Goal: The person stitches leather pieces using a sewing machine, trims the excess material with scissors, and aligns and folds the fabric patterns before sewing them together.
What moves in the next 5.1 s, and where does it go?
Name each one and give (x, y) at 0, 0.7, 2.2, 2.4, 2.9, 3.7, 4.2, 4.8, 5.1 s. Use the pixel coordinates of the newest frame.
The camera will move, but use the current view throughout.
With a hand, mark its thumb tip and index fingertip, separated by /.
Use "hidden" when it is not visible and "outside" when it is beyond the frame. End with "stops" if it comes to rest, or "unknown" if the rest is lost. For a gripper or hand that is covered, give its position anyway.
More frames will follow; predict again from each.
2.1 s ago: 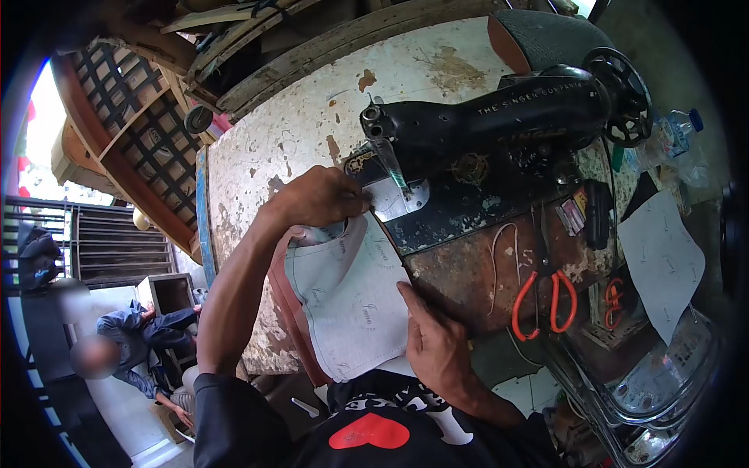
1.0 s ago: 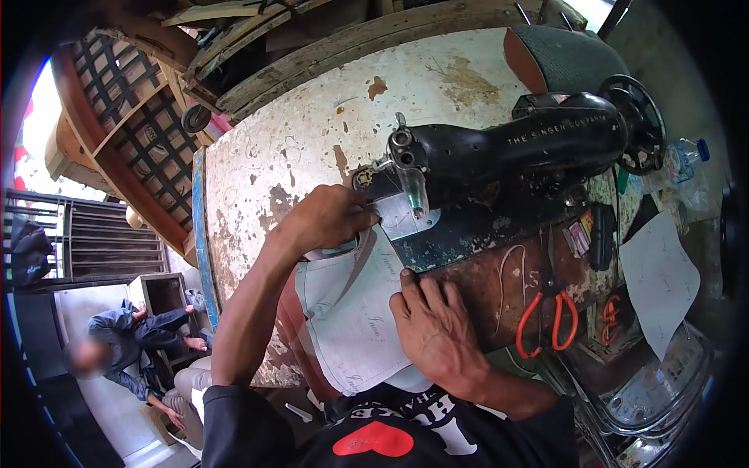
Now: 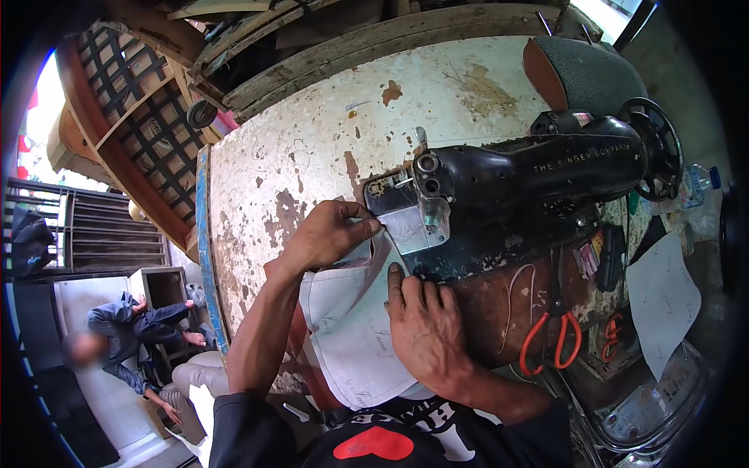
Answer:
left hand: (377, 228)/(370, 228) (367, 234)/(365, 238) (335, 269)/(338, 269) (332, 263)/(334, 263) (339, 270)/(335, 265) (327, 267)/(322, 264) (325, 268)/(319, 269) (324, 270)/(313, 272) (324, 269)/(313, 269)
right hand: (393, 307)/(399, 270) (400, 295)/(399, 263) (349, 334)/(358, 299) (349, 333)/(361, 313) (349, 333)/(359, 300) (350, 321)/(352, 300) (349, 318)/(353, 305) (350, 310)/(342, 280) (351, 304)/(337, 274)

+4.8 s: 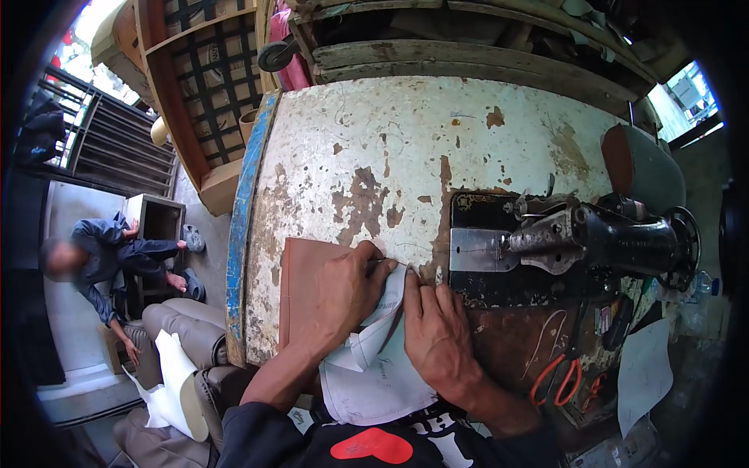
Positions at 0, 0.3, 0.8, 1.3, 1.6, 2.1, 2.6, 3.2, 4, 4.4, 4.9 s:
left hand: (392, 263)/(375, 262) (390, 262)/(376, 258) (391, 261)/(375, 262) (389, 258)/(372, 262) (386, 258)/(372, 260) (349, 270)/(339, 273) (344, 271)/(338, 271) (340, 263)/(331, 260) (312, 270)/(313, 249) (306, 263)/(303, 247) (281, 263)/(287, 255)
right hand: (412, 311)/(412, 279) (413, 305)/(407, 272) (413, 309)/(408, 276) (409, 301)/(407, 273) (407, 303)/(406, 271) (410, 295)/(410, 287) (410, 294)/(412, 290) (390, 272)/(380, 265) (385, 277)/(363, 258) (379, 282)/(359, 257) (368, 279)/(358, 264)

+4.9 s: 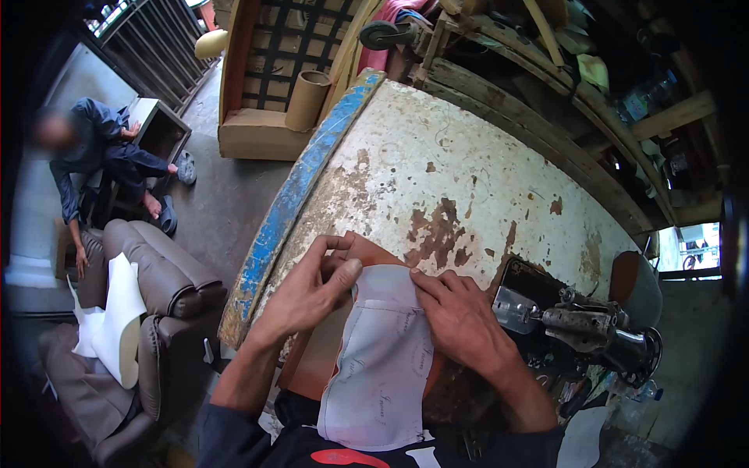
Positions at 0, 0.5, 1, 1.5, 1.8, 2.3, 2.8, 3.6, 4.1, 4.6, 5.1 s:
left hand: (360, 265)/(352, 253) (356, 268)/(336, 253) (359, 290)/(344, 296) (340, 270)/(321, 270) (347, 268)/(335, 256) (341, 265)/(336, 248) (340, 260)/(333, 245) (346, 246)/(329, 245) (342, 249)/(325, 251) (342, 249)/(327, 249) (338, 239)/(326, 236)
right hand: (431, 308)/(422, 290) (428, 308)/(422, 291) (429, 307)/(421, 296) (424, 302)/(420, 296) (423, 299)/(420, 293) (419, 290)/(405, 265) (418, 290)/(404, 268) (405, 287)/(407, 288) (398, 274)/(394, 270) (392, 265)/(377, 249) (391, 262)/(380, 254)

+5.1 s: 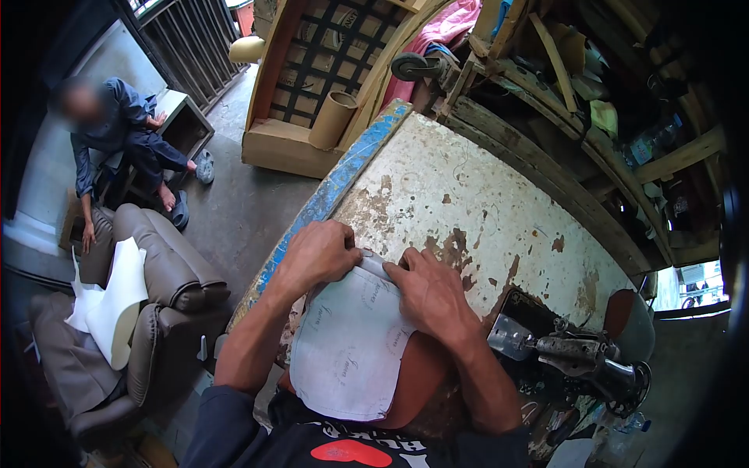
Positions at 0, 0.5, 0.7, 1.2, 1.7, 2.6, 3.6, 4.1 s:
left hand: (356, 255)/(345, 251) (368, 256)/(362, 238) (376, 302)/(387, 268) (368, 304)/(379, 264) (376, 309)/(377, 269) (464, 373)/(497, 356) (502, 372)/(518, 348) (501, 363)/(502, 351)
right hand: (403, 281)/(394, 273) (396, 286)/(394, 277) (400, 287)/(394, 275) (399, 286)/(389, 273) (392, 267)/(406, 273) (496, 366)/(495, 370) (494, 396)/(502, 381) (492, 395)/(501, 379)

